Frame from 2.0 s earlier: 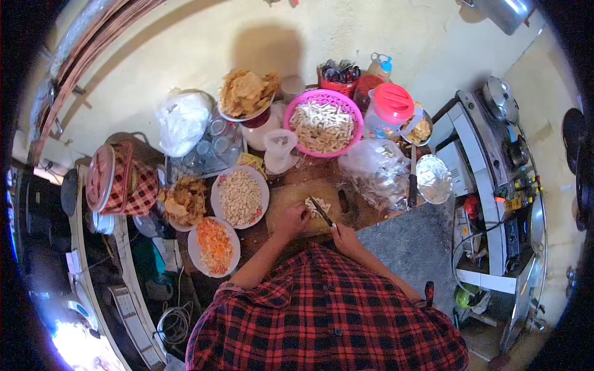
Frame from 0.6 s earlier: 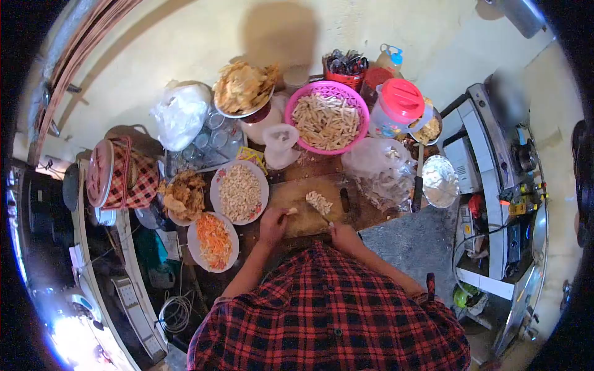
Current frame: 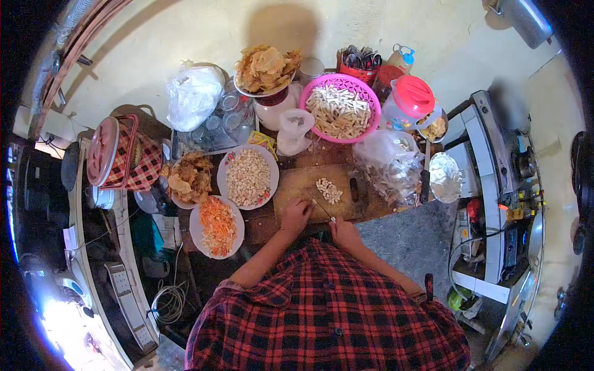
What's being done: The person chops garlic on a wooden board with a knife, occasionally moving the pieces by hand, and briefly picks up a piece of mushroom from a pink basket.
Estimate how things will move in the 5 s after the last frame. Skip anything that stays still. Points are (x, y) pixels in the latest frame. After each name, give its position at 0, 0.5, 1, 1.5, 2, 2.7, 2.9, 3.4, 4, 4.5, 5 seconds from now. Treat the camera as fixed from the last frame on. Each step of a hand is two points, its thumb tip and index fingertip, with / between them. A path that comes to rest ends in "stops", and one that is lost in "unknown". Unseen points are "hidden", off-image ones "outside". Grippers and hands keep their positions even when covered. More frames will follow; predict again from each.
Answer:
small kitchen knife: (324, 211) (323, 211) (324, 211) (319, 211) (319, 212) (321, 213) (319, 214) (315, 211) (313, 210) (309, 209) (332, 199)
right hand: (332, 223)/(337, 221) (329, 224)/(336, 225) (328, 223)/(335, 222) (324, 221)/(331, 222) (324, 225)/(331, 224) (326, 225)/(334, 225) (323, 225)/(331, 224) (320, 222)/(328, 221) (319, 221)/(326, 221) (316, 222)/(324, 221) (340, 216)/(346, 216)

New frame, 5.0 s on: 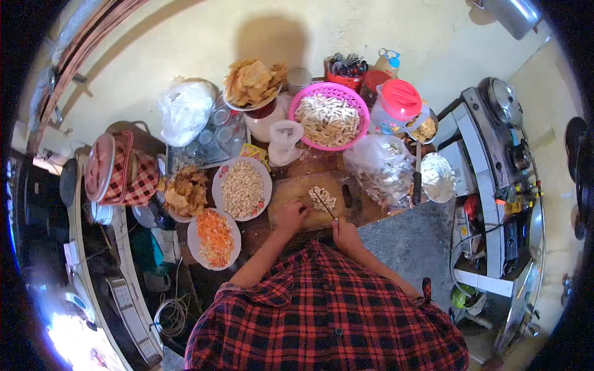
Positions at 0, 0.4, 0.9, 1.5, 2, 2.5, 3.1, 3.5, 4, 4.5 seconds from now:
small kitchen knife: (325, 207) (349, 202) (354, 201) (324, 214) (318, 218) (317, 217) (314, 218) (314, 218) (310, 216) (309, 218)
left hand: (310, 209)/(305, 208) (328, 161)/(324, 158) (336, 120)/(331, 118) (293, 207)/(289, 205) (297, 216)/(294, 215) stops
right hand: (334, 223)/(340, 223) (352, 215)/(356, 216) (360, 213)/(366, 215) (331, 226)/(338, 226) (324, 228)/(332, 229) (323, 228)/(331, 229) (320, 228)/(328, 229) (320, 229)/(328, 230) (317, 231)/(325, 231) (315, 232)/(323, 232)

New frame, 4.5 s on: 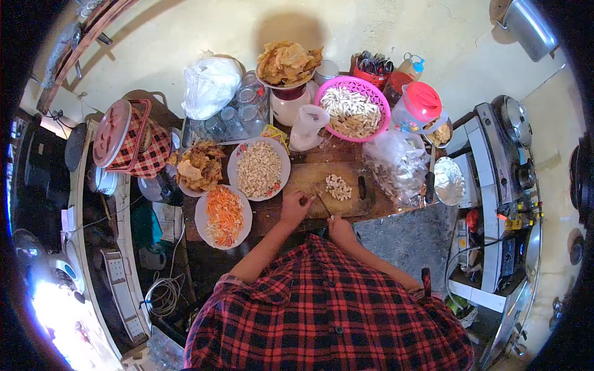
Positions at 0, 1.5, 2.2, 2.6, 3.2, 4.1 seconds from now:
small kitchen knife: (324, 205) (317, 207) (352, 197) (370, 192) (352, 196) (337, 203)
pale mushroom strip: hidden hidden hidden hidden (346, 130) (324, 192)
left hand: (311, 200)/(308, 198) (308, 201)/(305, 200) (334, 189)/(331, 186) (352, 124)/(352, 118) (345, 135)/(343, 131) (320, 198)/(318, 195)
right hand: (328, 219)/(335, 220) (322, 220)/(330, 219) (358, 212)/(362, 215) (374, 206)/(377, 210) (360, 205)/(364, 208) (342, 214)/(349, 217)

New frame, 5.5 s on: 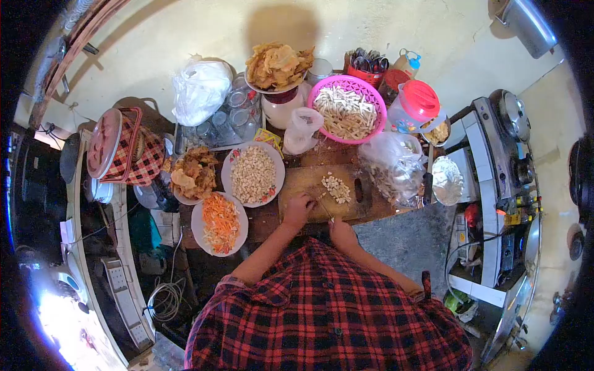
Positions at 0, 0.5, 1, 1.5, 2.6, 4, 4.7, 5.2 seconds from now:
small kitchen knife: (326, 210) (324, 210) (323, 209) (320, 208) (318, 209) (336, 199) (365, 193) (361, 192)
left hand: (314, 204)/(312, 201) (312, 204)/(308, 201) (311, 203)/(308, 202) (310, 204)/(307, 202) (308, 203)/(304, 201) (319, 198)/(314, 195) (350, 120)/(347, 117) (338, 108)/(336, 106)
right hand: (330, 222)/(337, 222) (328, 223)/(336, 223) (327, 224)/(335, 224) (326, 223)/(333, 222) (324, 222)/(331, 222) (343, 216)/(349, 218) (365, 206)/(370, 208) (365, 202)/(369, 203)

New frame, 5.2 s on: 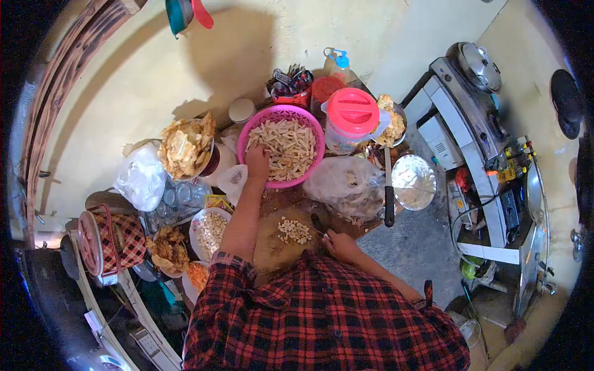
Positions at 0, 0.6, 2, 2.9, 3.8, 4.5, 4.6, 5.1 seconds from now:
small kitchen knife: (317, 229) (292, 252) (290, 255) (288, 256) (283, 256) stops
pale mushroom strip: hidden (262, 222) (275, 250) (275, 251) (272, 253) stops
left hand: (269, 150)/(266, 148) (258, 228)/(256, 226) (275, 257)/(273, 254) (275, 257)/(274, 255) (275, 261)/(273, 256) (274, 266)/(273, 261) stops
right hand: (324, 239)/(330, 237) (306, 259)/(312, 257) (299, 265)/(307, 262) (295, 265)/(303, 263) (290, 266)/(298, 262) stops

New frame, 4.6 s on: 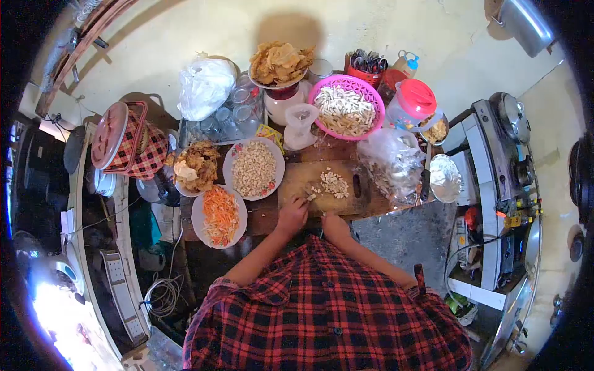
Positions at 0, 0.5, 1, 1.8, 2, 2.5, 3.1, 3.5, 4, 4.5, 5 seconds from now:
small kitchen knife: (316, 207) (315, 206) (314, 206) (312, 207) (312, 207) (330, 200) (359, 197) (373, 189) (366, 189) (336, 203) (333, 200)
pale mushroom strip: hidden hidden hidden hidden hidden hidden hidden hidden hidden (334, 153) (317, 192)
left hand: (306, 211)/(308, 203) (304, 215)/(307, 203) (304, 219)/(306, 204) (304, 221)/(305, 205) (304, 222)/(305, 205) (310, 215)/(311, 199) (345, 148)/(346, 136) (356, 109)/(356, 106) (354, 112)/(354, 109) (331, 156)/(330, 151) (313, 198)/(310, 194)
right hand: (322, 217)/(329, 217) (321, 216)/(328, 217) (319, 217)/(327, 216) (317, 216)/(324, 217) (316, 216)/(324, 216) (333, 211)/(339, 214) (360, 209)/(365, 211) (378, 203)/(381, 205) (372, 200)/(376, 204) (347, 211)/(350, 213) (340, 212)/(345, 214)

